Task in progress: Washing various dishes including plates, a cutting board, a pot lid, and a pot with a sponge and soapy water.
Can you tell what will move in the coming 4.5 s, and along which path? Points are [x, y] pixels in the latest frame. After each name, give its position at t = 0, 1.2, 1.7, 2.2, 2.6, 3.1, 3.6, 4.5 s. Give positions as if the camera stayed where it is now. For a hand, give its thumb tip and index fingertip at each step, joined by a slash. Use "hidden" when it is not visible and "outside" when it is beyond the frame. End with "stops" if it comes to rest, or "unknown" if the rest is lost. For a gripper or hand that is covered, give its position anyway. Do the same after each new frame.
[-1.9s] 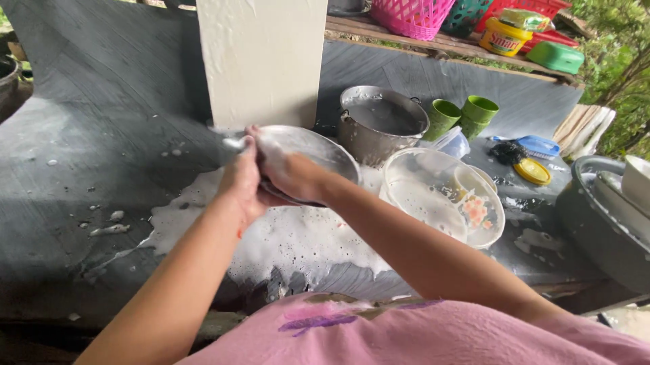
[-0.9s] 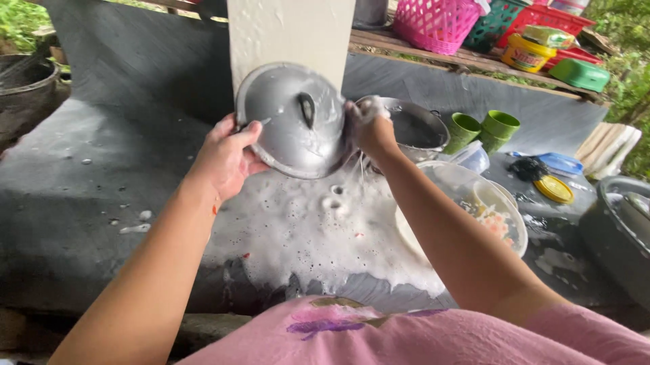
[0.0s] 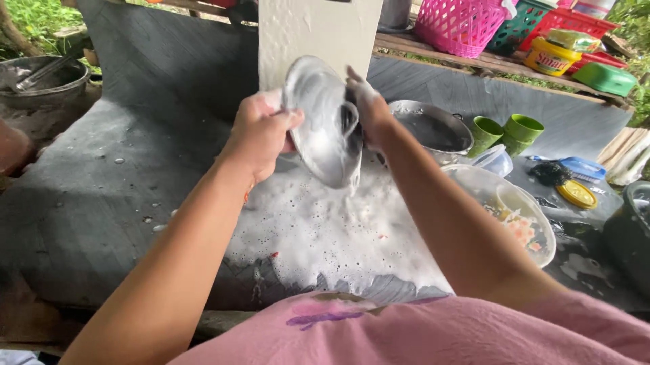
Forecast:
round metal pot lid: [323, 122] [369, 154] [344, 122] [312, 94] [300, 103] [303, 98] stops
yellow sponge: [360, 93] [413, 112] [448, 157] [433, 218] [433, 217] [420, 207] [417, 201] [404, 216]
left hand: [304, 116]/[313, 106] [353, 117]/[362, 121] [339, 86]/[335, 86] [300, 46]/[298, 46] [294, 65]/[284, 56] [301, 93]/[291, 50] [301, 107]/[299, 62] [337, 191]/[322, 154]
right hand: [347, 82]/[347, 64] [406, 94]/[398, 95] [438, 153]/[437, 148] [427, 235]/[424, 211] [423, 233]/[424, 207] [419, 224]/[414, 205] [412, 215]/[410, 196] [395, 134]/[392, 122]

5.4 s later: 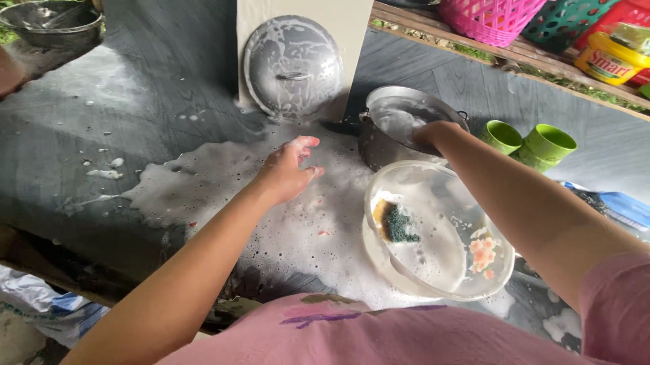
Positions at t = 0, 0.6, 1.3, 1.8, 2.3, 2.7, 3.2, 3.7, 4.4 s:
metal cooking pot: [408, 128] [424, 125] [377, 121] [281, 141] [240, 220] [289, 350] outside outside outside
left hand: [321, 172]/[314, 140] [394, 110]/[373, 120] [333, 108]/[327, 107] [241, 122]/[235, 124] [239, 169]/[235, 164] [293, 248]/[290, 246] [304, 331]/[301, 326] [280, 322]/[277, 322] [293, 308]/[291, 312]
right hand: [412, 142]/[419, 141] [452, 126]/[470, 108] [417, 114]/[421, 113] [347, 135]/[354, 140] [346, 226]/[350, 224] [413, 354]/[421, 344] outside outside/[376, 363] [382, 342]/[390, 351]

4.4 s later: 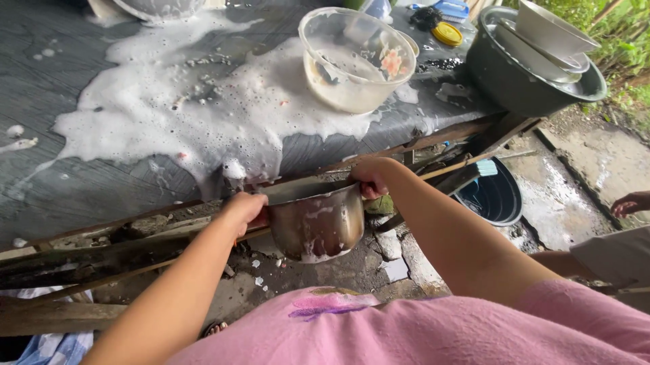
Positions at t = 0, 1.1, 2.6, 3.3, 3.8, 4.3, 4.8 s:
metal cooking pot: [315, 218] [327, 194] [205, 62] [206, 54] [217, 38] [186, 29] [206, 44]
yellow sponge: hidden hidden hidden [325, 76] outside [357, 76] [343, 88]
dark green scouring pad: hidden hidden hidden hidden outside [316, 25] [359, 78]
left hand: [266, 202]/[264, 209] [319, 150]/[311, 166] [184, 90]/[191, 77] [142, 40]/[136, 26] outside outside outside
right hand: [346, 186]/[356, 185] [370, 176]/[354, 195] [289, 63]/[274, 60] [330, 94]/[328, 90] [248, 14]/outside [337, 54]/[342, 25] [159, 57]/[138, 26]

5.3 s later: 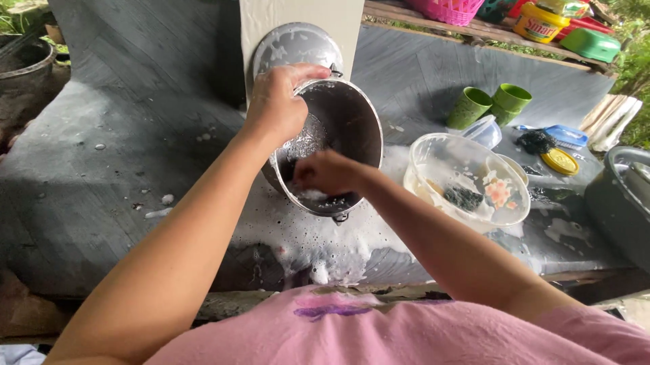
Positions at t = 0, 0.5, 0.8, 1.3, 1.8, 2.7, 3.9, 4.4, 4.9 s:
metal cooking pot: [323, 148] [329, 145] [337, 150] [328, 137] [366, 181] [421, 347] [386, 201] [351, 159] [373, 161]
left hand: [295, 99]/[327, 74] [297, 94]/[334, 70] [314, 99]/[347, 77] [299, 92]/[325, 66] [326, 91]/[329, 78] [303, 225]/[310, 210] [384, 195]/[384, 177] [347, 193]/[348, 184] [377, 198]/[374, 189]
right hand: [304, 166]/[306, 160] [283, 148]/[270, 151] [324, 192]/[311, 181] [298, 178]/[304, 159] [392, 218]/[395, 194] [410, 311]/[409, 304] [440, 176]/[435, 170] [407, 169]/[404, 153] [449, 198]/[438, 181]

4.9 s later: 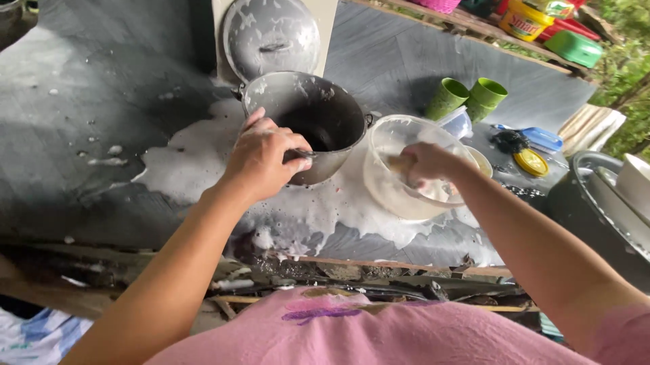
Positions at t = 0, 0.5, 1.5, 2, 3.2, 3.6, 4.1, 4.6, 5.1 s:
metal cooking pot: [305, 124] [307, 123] [277, 118] [284, 122] [282, 119] [281, 116] [275, 117] [291, 120] [295, 118]
dark green scouring pad: hidden [403, 105] [280, 150] [279, 141] hidden hidden hidden hidden hidden
left hand: [307, 163]/[305, 154] [248, 105]/[250, 92] [267, 73]/[284, 44] [277, 71]/[294, 48] [287, 72]/[306, 54] [293, 68]/[307, 51] [312, 93]/[314, 63] [302, 86]/[332, 69] [301, 85]/[333, 71]
right hand: [405, 179]/[397, 162] [403, 114]/[395, 101] [272, 167]/[265, 153] [267, 157]/[269, 134] [268, 166]/[256, 155] [250, 154]/[241, 145] [286, 120]/[268, 111] [269, 157]/[257, 146] [263, 165]/[248, 151]

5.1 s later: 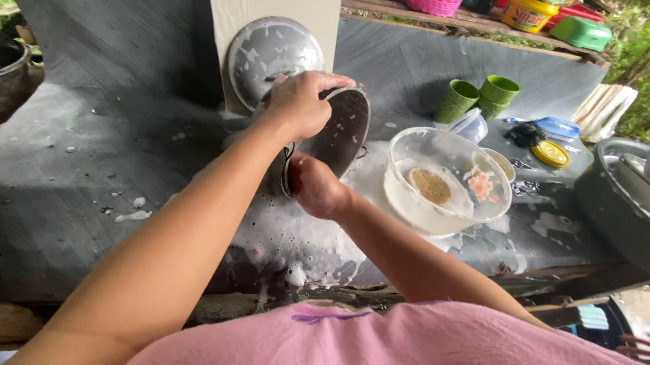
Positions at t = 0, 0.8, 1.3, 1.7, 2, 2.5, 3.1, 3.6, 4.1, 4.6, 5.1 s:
metal cooking pot: [320, 137] [319, 132] [317, 128] [308, 122] [299, 137] [307, 142] [280, 136] [305, 157] stops
yellow sponge: [431, 186] [431, 186] [431, 186] [431, 186] [431, 186] [431, 186] [431, 186] [398, 123] hidden hidden hidden
dark green scouring pad: hidden [304, 153] hidden hidden hidden hidden [425, 96] [416, 105] [360, 142] [308, 176] [302, 159]
left hand: [323, 104]/[353, 86] [315, 98]/[344, 79] [320, 97]/[348, 78] [340, 80]/[328, 56] [307, 95]/[317, 62] [324, 104]/[355, 89] [228, 125]/[230, 77] [247, 142]/[259, 105] [246, 135]/[256, 103] [249, 138]/[258, 103] [251, 138]/[260, 103]
right hand: [288, 185]/[270, 173] [296, 168]/[293, 152] [289, 173]/[277, 173] [298, 139]/[297, 152] [279, 151]/[262, 146] [284, 189]/[270, 186] [415, 116]/[411, 106] [399, 133]/[396, 118] [276, 183]/[274, 182] [309, 184]/[301, 179] [302, 172]/[296, 170]

